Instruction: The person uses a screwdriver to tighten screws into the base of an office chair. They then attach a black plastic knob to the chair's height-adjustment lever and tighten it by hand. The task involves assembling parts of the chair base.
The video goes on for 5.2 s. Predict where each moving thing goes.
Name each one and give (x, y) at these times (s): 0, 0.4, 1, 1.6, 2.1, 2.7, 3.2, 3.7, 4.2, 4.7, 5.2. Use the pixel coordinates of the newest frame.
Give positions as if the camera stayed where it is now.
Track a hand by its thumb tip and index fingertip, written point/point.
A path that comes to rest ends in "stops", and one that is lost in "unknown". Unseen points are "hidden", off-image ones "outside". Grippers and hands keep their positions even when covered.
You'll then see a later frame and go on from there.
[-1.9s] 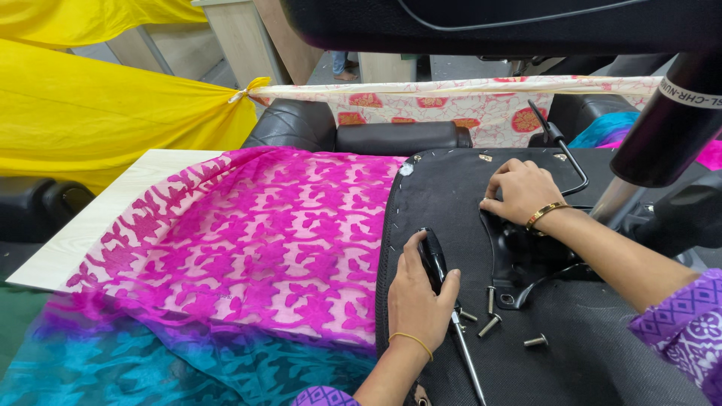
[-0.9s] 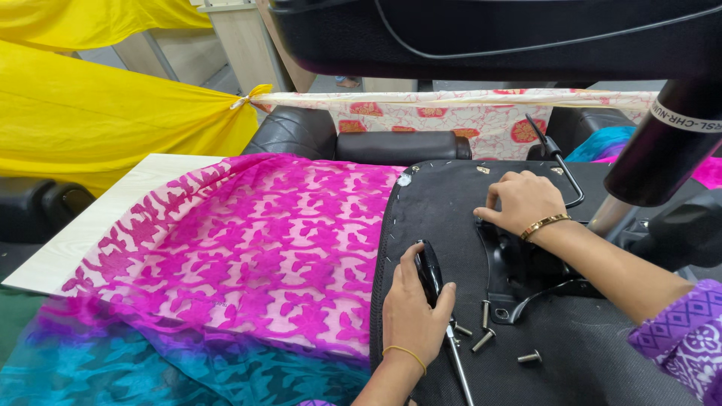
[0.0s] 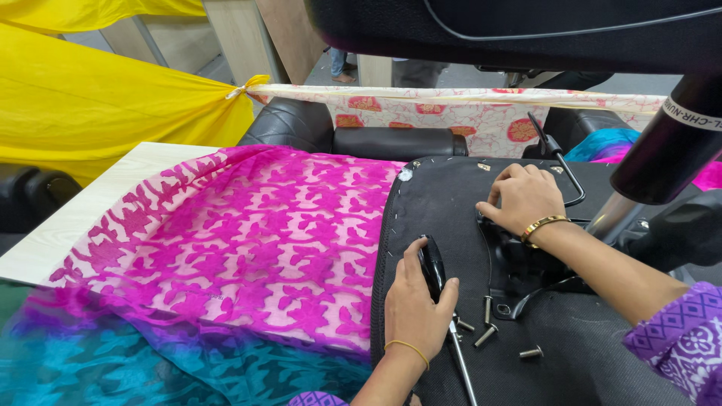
right hand: (481, 210)/(496, 207) (482, 210)/(489, 205) (480, 216)/(496, 211) (483, 214)/(497, 211) (486, 213)/(488, 208) (482, 209)/(494, 207) (484, 211)/(481, 210) (474, 212)/(494, 204) (480, 212)/(485, 210) (490, 210)/(476, 206) (483, 212)/(488, 194)

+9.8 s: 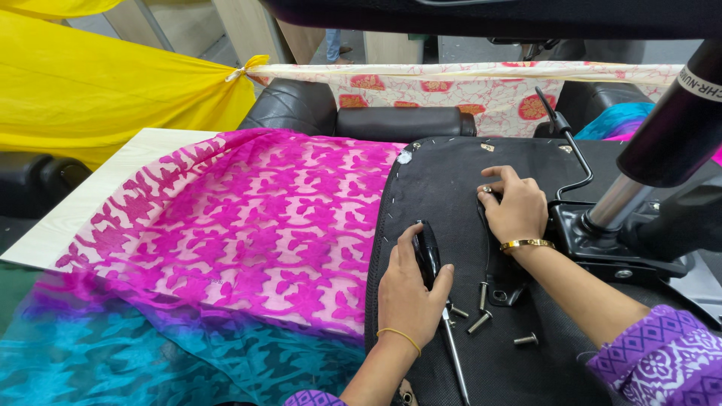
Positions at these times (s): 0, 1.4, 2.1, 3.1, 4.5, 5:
black-handled screwdriver: (433, 279) (433, 279) (433, 280) (432, 277) (440, 264) (504, 265)
silver screw: (487, 189) (488, 190) (490, 190) hidden (519, 293) (519, 293)
left hand: (449, 268)/(414, 226) (449, 270)/(414, 226) (451, 269)/(417, 227) (448, 268)/(416, 227) (426, 229)/(384, 221) (488, 223)/(434, 210)
right hand: (481, 193)/(487, 175) (481, 196)/(490, 169) (488, 196)/(496, 166) (438, 239)/(428, 217) (646, 289)/(713, 258) (679, 278)/outside

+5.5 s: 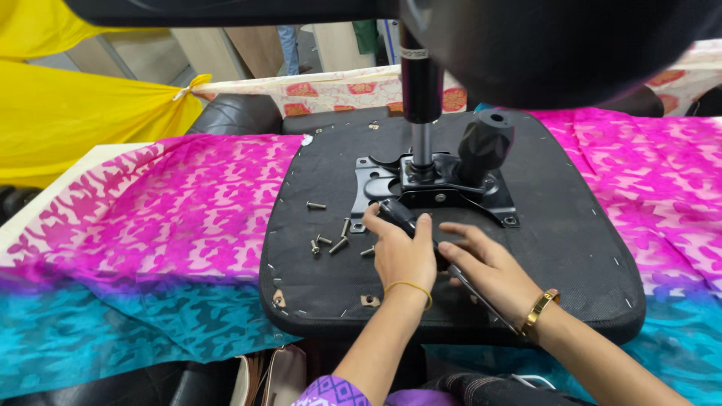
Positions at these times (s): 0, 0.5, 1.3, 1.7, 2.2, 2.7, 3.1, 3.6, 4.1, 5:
black-handled screwdriver: (438, 254) (521, 238) (521, 185) (498, 135) (479, 144) (480, 140) (481, 145) (479, 145) (487, 145) (490, 154)
left hand: (425, 215)/(374, 205) (502, 207)/(482, 178) (464, 172)/(444, 153) (468, 184)/(458, 166) (473, 169)/(464, 159) (472, 162)/(461, 147) (474, 157)/(467, 144) (485, 163)/(462, 154) (485, 165)/(472, 146) (493, 173)/(470, 163)
right hand: (446, 247)/(443, 229) (522, 218)/(500, 229) (512, 183)/(520, 148) (484, 133)/(537, 62) (476, 134)/(497, 93) (477, 129)/(495, 90) (494, 98)/(485, 90) (488, 110)/(482, 102) (513, 106)/(494, 95) (496, 126)/(493, 111)

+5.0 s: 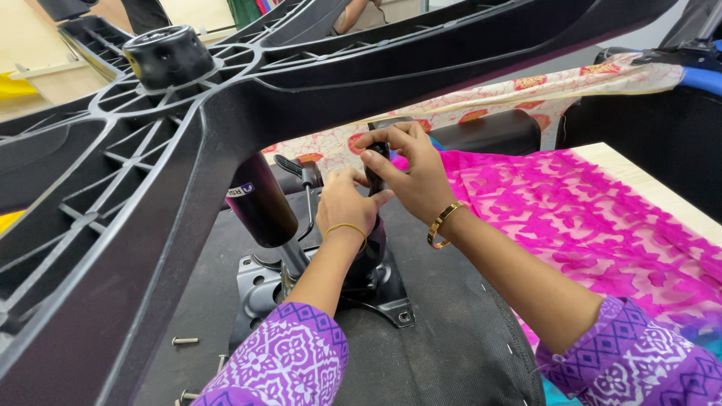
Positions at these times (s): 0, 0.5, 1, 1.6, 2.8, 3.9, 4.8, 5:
right hand: (369, 156)/(364, 142) (369, 154)/(365, 138) (376, 149)/(363, 140) (373, 154)/(357, 139) (361, 168)/(351, 148) (356, 160)/(354, 132) (368, 151)/(357, 128) (354, 163)/(350, 142)

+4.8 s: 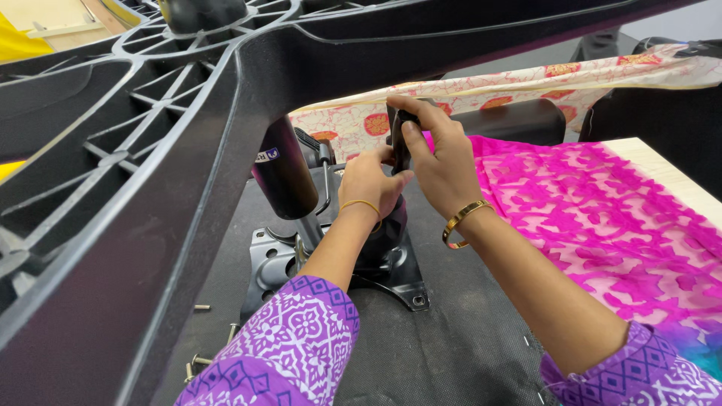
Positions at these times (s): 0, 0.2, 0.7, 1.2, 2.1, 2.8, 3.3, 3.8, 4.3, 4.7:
left hand: (410, 175)/(400, 158) (414, 177)/(394, 169) (412, 179)/(394, 171) (416, 174)/(398, 162) (416, 171)/(401, 138) (412, 172)/(399, 151) (409, 173)/(397, 148) (413, 176)/(402, 148) (420, 177)/(401, 149) (421, 180)/(401, 158)
right hand: (403, 126)/(394, 100) (388, 138)/(385, 115) (399, 133)/(388, 116) (393, 135)/(389, 105) (409, 123)/(401, 105) (414, 125)/(397, 102) (411, 123)/(394, 98) (419, 124)/(409, 95) (419, 122)/(401, 102) (409, 135)/(400, 107)

